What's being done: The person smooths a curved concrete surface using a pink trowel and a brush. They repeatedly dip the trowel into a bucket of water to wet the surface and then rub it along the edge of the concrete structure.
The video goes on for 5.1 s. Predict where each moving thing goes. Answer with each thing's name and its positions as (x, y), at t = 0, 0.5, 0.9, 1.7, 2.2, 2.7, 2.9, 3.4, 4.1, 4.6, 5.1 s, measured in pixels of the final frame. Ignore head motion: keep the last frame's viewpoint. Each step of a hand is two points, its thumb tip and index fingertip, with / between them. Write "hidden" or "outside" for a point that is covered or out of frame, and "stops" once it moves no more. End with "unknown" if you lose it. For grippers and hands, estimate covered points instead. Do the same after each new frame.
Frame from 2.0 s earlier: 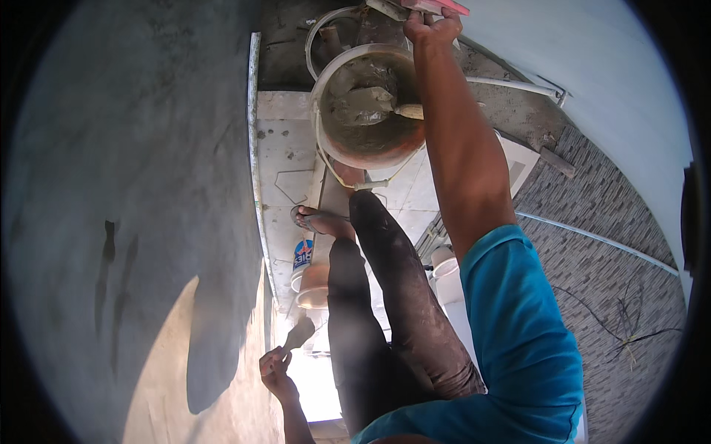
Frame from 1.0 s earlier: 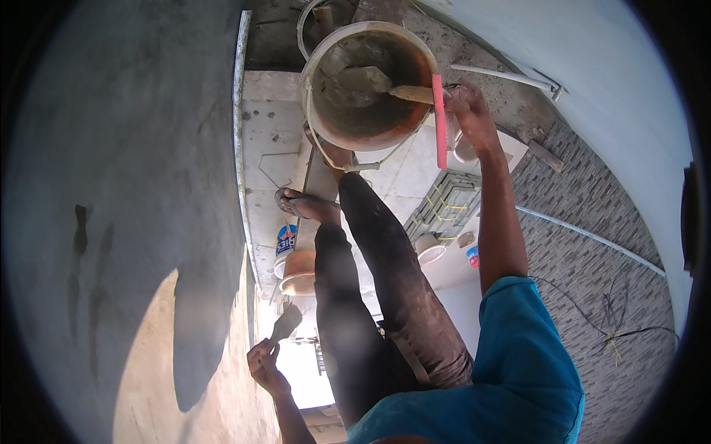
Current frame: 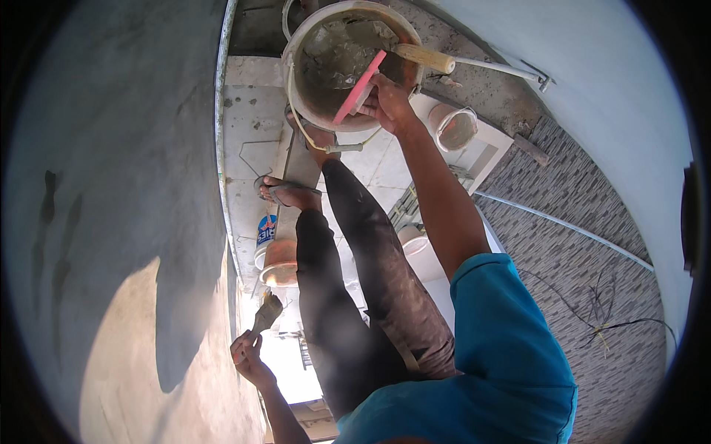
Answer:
pink plastering float: (360, 88) (343, 76) (372, 102) hidden hidden hidden hidden hidden hidden outside outside
wide paintbrush: (264, 317) (268, 326) (260, 332) (280, 342) (289, 346) (271, 339) (274, 337) (284, 336) (284, 325) (282, 324) (274, 339)
left hand: (244, 341)/(250, 336) (247, 348)/(249, 342) (243, 355)/(243, 348) (244, 363)/(244, 359) (295, 343)/(296, 336) (262, 347)/(264, 341) (264, 345)/(263, 341) (273, 343)/(275, 337) (276, 332)/(276, 326) (275, 332)/(276, 326) (269, 345)/(270, 340)
right hand: (371, 74)/(360, 77) (352, 74)/(358, 75) (390, 90)/(369, 80) unknown

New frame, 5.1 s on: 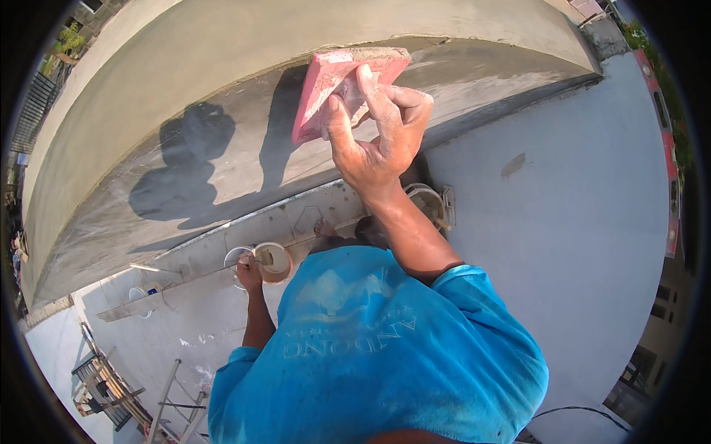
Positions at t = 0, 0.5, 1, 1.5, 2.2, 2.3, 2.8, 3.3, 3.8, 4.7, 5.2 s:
pink plastering float: (344, 91) (348, 207) (376, 43) (370, 55) (313, 123) (373, 94) (404, 66) (437, 58) (427, 58) (354, 215) (450, 64)
wide paintbrush: (259, 258) (285, 205) (284, 196) (257, 203) (255, 212) (252, 212) (252, 214) (250, 212) (255, 206) (300, 183) (279, 189)
left hand: (250, 254)/(251, 256) (230, 225)/(240, 215) (234, 217)/(242, 211) (214, 228)/(220, 222) (212, 237)/(218, 231) (210, 237)/(216, 231) (208, 236)/(215, 231) (203, 232)/(212, 226) (207, 225)/(215, 221) (238, 194)/(249, 190) (229, 212)/(239, 207)
right hand: (324, 112)/(343, 77) (356, 202)/(353, 175) (360, 63)/(399, 34) (341, 86)/(362, 56) (320, 137)/(322, 114) (354, 102)/(378, 75) (381, 83)/(406, 62) (433, 63)/(461, 51) (416, 63)/(444, 50) (371, 197)/(373, 164) (456, 63)/(479, 55)

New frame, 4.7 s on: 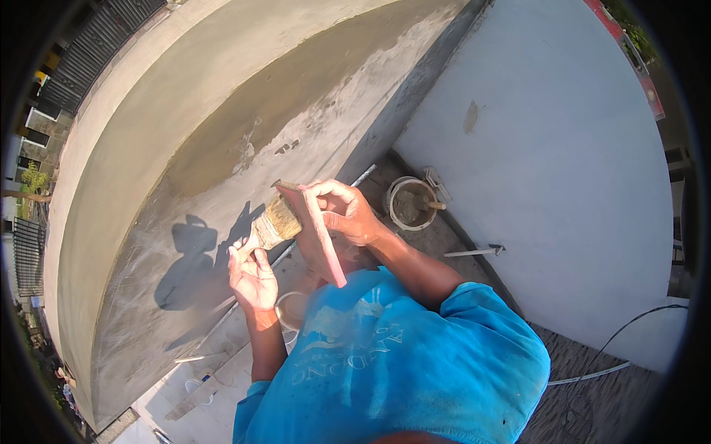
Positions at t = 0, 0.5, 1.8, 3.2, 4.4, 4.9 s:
pink plastering float: (315, 231) (330, 65) (356, 164) (422, 7) (384, 38) (375, 51)
wide paintbrush: (272, 225) (261, 237) (294, 195) (281, 226) (302, 200) (300, 200)
left hand: (226, 256)/(233, 249) (227, 274)/(234, 266) (251, 227)/(256, 221) (252, 259)/(258, 252) (268, 226)/(275, 221) (265, 227)/(273, 221)
right hand: (322, 209)/(313, 182) (336, 61)/(349, 42) (366, 161)/(362, 138) outside (381, 44)/(391, 25) (372, 57)/(387, 37)

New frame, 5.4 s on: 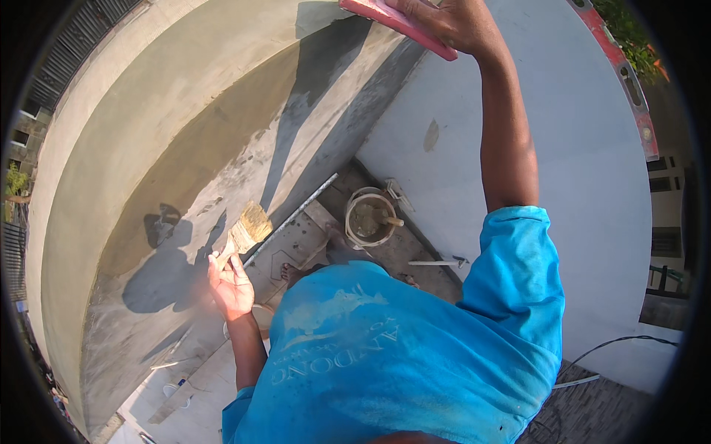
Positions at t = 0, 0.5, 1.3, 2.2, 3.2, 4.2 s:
pink plastering float: (398, 23) (379, 23) (325, 211) (296, 204) (325, 44) (259, 137)
wide paintbrush: (246, 232) (242, 243) (268, 207) (279, 183) (225, 242) (223, 246)
left hand: (210, 261)/(216, 255) (213, 273)/(217, 266) (217, 227)/(226, 217) (244, 210)/(252, 205) (200, 273)/(207, 265) (198, 277)/(205, 270)
right hand: (405, 2)/outside outside (333, 195)/(316, 171) (306, 186)/(286, 182) (324, 60)/(352, 29) (251, 161)/(258, 140)

